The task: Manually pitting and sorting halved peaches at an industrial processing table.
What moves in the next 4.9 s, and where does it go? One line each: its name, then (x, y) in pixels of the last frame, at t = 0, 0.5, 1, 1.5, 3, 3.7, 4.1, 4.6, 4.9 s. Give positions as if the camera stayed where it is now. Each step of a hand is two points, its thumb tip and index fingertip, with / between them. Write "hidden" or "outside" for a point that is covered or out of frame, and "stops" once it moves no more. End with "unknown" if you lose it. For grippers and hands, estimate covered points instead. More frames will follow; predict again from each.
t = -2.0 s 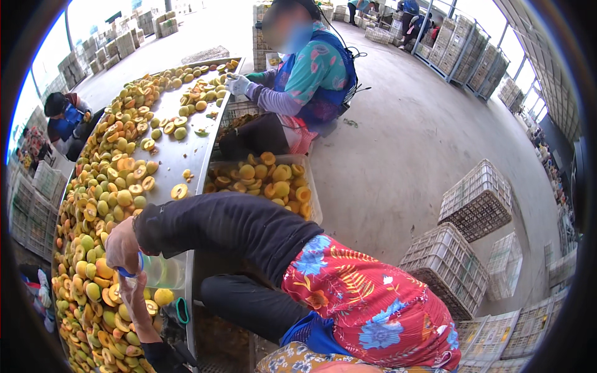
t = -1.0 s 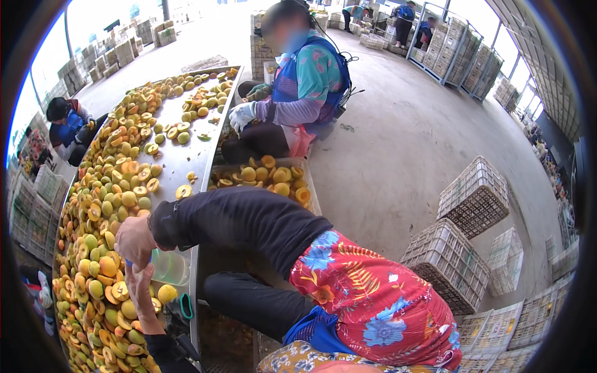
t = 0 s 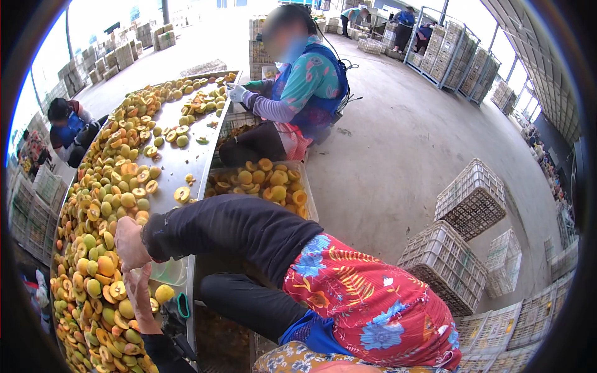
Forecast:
clear water bottle with blue lid: (164, 270) (164, 265) (162, 266) (162, 267) (162, 266) (155, 257) (159, 248) (254, 252) (233, 266)
crumpled white tissue: hidden hidden hidden hidden hidden (167, 347) outside hidden hidden
left hand: (146, 265)/(135, 254) (143, 254)/(131, 242) (142, 247)/(131, 235) (146, 265)/(131, 251) (146, 267)/(132, 252) (173, 334)/(149, 326) outside outside outside
right hand: (129, 267)/(135, 253) (138, 264)/(136, 249) (134, 271)/(129, 249) (131, 264)/(129, 242) (146, 268)/(134, 254) (148, 239)/(154, 227) (150, 204)/(150, 203) (235, 232)/(242, 234) (227, 257)/(229, 257)

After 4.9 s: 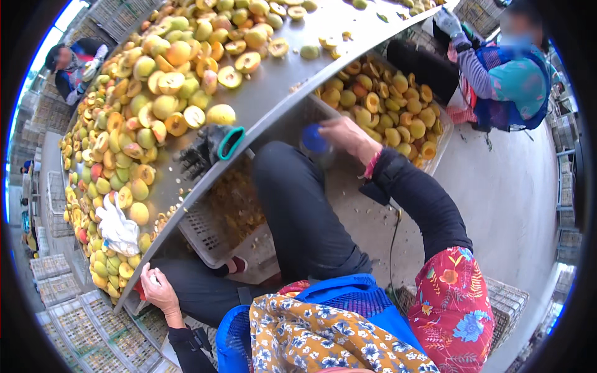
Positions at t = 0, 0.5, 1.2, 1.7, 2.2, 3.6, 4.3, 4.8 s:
black work glove with teal cuff: (211, 149) (211, 149) (211, 149) (211, 149) (211, 149) (218, 145) (218, 249) (192, 231)
crumpled white tissue: hidden hidden (156, 287) (161, 280) (174, 281) (177, 283) hidden hidden
left hand: (154, 269)/(146, 263) (151, 275)/(145, 270) (156, 280)/(153, 279) (166, 278)/(154, 268) (160, 283)/(175, 270) (182, 292)/(169, 274) (229, 244)/(220, 234) (217, 242)/(204, 242)
right hand: (320, 132)/(322, 133) (285, 107)/(282, 99) (291, 99)/(285, 92) (302, 117)/(296, 111) (286, 148)/(282, 143) (256, 125)/(255, 117) (231, 230)/(216, 225) (236, 243)/(224, 251)

